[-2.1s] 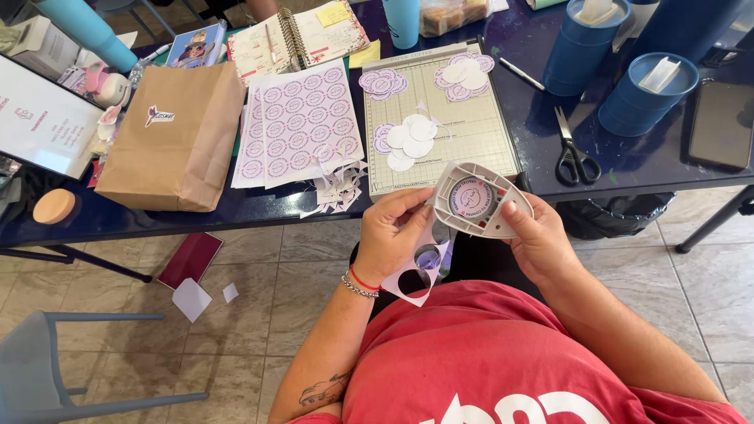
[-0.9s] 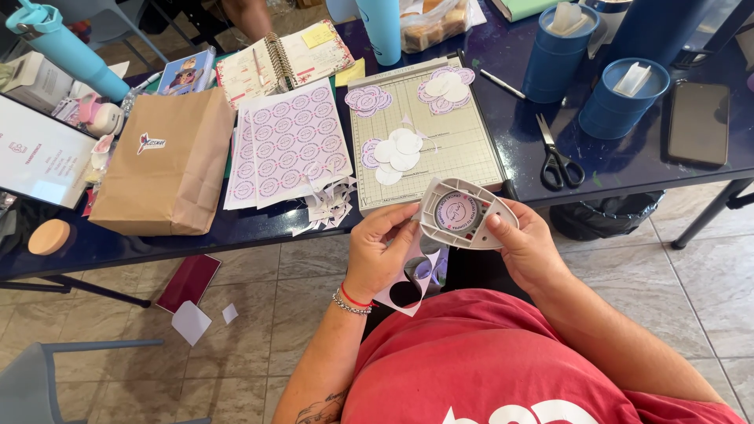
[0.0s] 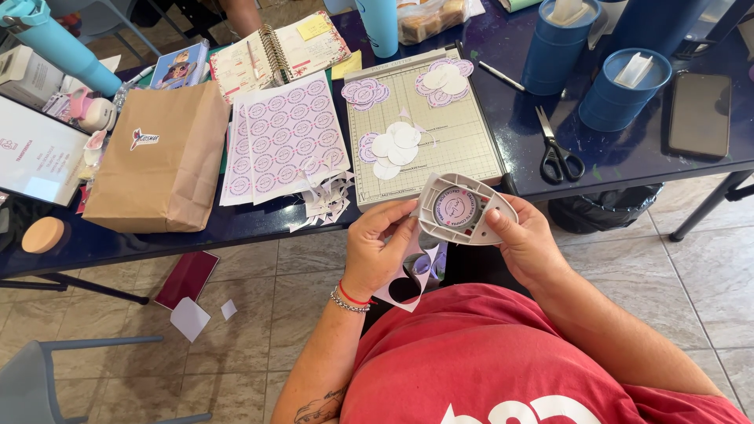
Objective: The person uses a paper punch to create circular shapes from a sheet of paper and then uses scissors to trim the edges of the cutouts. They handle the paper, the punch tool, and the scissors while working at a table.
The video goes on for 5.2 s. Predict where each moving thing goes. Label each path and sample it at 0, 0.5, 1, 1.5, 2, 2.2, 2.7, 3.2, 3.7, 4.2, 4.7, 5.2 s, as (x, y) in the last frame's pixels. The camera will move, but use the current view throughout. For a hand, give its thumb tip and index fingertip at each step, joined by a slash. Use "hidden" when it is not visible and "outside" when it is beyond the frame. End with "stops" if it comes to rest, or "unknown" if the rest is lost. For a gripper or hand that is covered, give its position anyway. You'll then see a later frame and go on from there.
pink and white circle paper punch: (465, 210) (465, 209) (466, 113) (418, 84) (404, 77) (400, 88) (383, 97) (377, 93) (374, 87) (408, 40) (488, 67) (555, 130)
paper strip with punched holes: (411, 267) (411, 267) (399, 177) hidden hidden hidden hidden hidden hidden (361, 94) (417, 195) (415, 189)
left hand: (413, 219)/(413, 203) (411, 218)/(411, 201) (388, 154)/(378, 114) (411, 111)/(419, 10) (414, 100)/(391, 22) (403, 103)/(386, 41) (376, 138)/(348, 71) (347, 156)/(340, 129) (343, 166)/(338, 137) (365, 120)/(333, 67) (417, 172)/(409, 138) (410, 193)/(428, 182)
right hand: (485, 209)/(484, 195) (482, 209)/(483, 195) (479, 140)/(497, 122) (414, 89)/(403, 43) (391, 87)/(399, 56) (397, 76)/(409, 76) (388, 86)/(387, 86) (386, 87)/(361, 73) (384, 78)/(359, 69) (405, 84)/outside (498, 85)/(519, 45) (576, 130)/(566, 108)

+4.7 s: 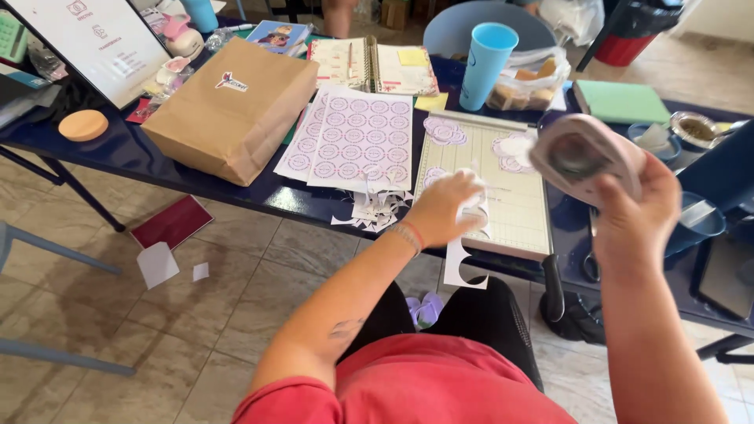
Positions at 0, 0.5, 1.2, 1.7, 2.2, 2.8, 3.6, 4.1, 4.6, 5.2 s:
pink and white circle paper punch: (586, 159) (615, 236) (615, 235) (608, 221) (595, 211) (587, 205) stops
paper strip with punched holes: (468, 241) (466, 235) (344, 161) (371, 167) stops
left hand: (484, 221)/(486, 188) (463, 237)/(487, 234) (342, 143)/(334, 139) (374, 162)/(359, 145) (381, 275)/(382, 260) (398, 331)/(390, 300) (389, 311)/(389, 296) (397, 310)/(400, 303) stops
right hand: (601, 179)/(631, 153) (648, 245)/(634, 222) (647, 244)/(614, 235) (624, 228)/(610, 223) (608, 215)/(601, 220) (608, 205)/(598, 218) (600, 222)/(635, 217) unknown

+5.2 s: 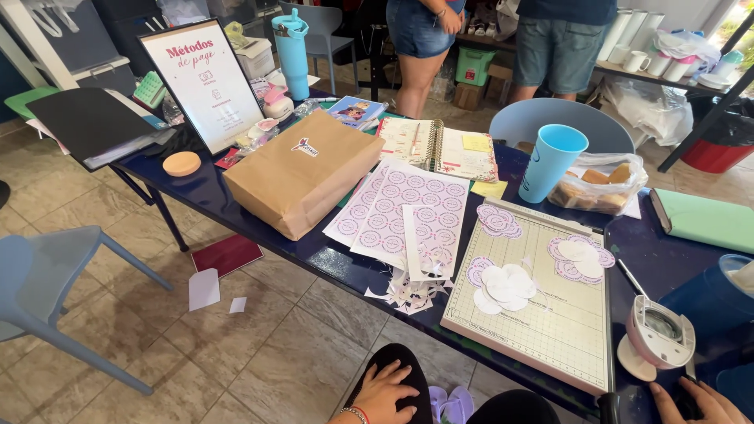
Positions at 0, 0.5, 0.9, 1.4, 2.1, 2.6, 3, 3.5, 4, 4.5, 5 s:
left hand: (413, 411)/(418, 397) (414, 412)/(417, 397) (414, 412)/(417, 398) (415, 412)/(418, 398) (415, 412)/(418, 397) (414, 412)/(418, 397) (414, 411)/(418, 398) (416, 411)/(420, 399) (416, 411)/(420, 397) (416, 411)/(420, 396) (420, 392)/(422, 379)
right hand: (655, 381)/(689, 377) (659, 380)/(689, 377) (659, 381)/(687, 376) (660, 382)/(687, 380) (659, 382)/(688, 379) (657, 381)/(688, 376) (658, 385)/(688, 378) (660, 385)/(691, 381) (662, 388)/(687, 383) (672, 395)/(689, 382) (669, 399)/(724, 396)

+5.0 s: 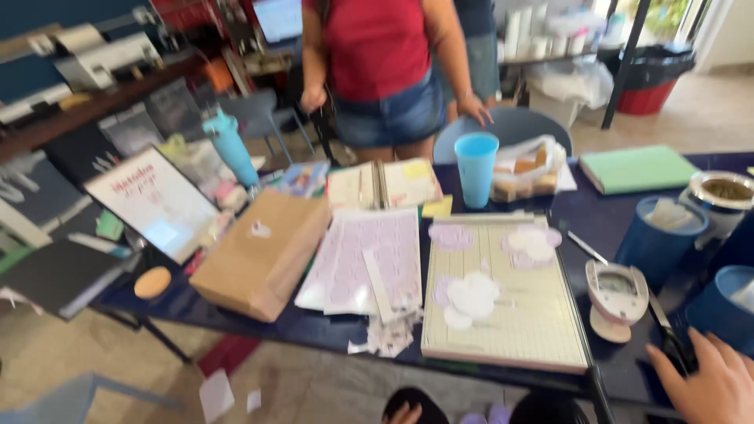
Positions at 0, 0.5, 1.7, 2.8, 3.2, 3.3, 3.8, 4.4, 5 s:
left hand: (437, 422)/(437, 408) outside outside outside outside outside outside outside/(441, 423) outside
right hand: (650, 345)/(694, 324) (664, 359)/(680, 327) (679, 358)/(677, 339) (685, 357)/(688, 340) (685, 354)/(686, 340) (687, 356)/(685, 341) (674, 361)/(675, 348) (660, 349)/(675, 350) (668, 352)/(679, 345)

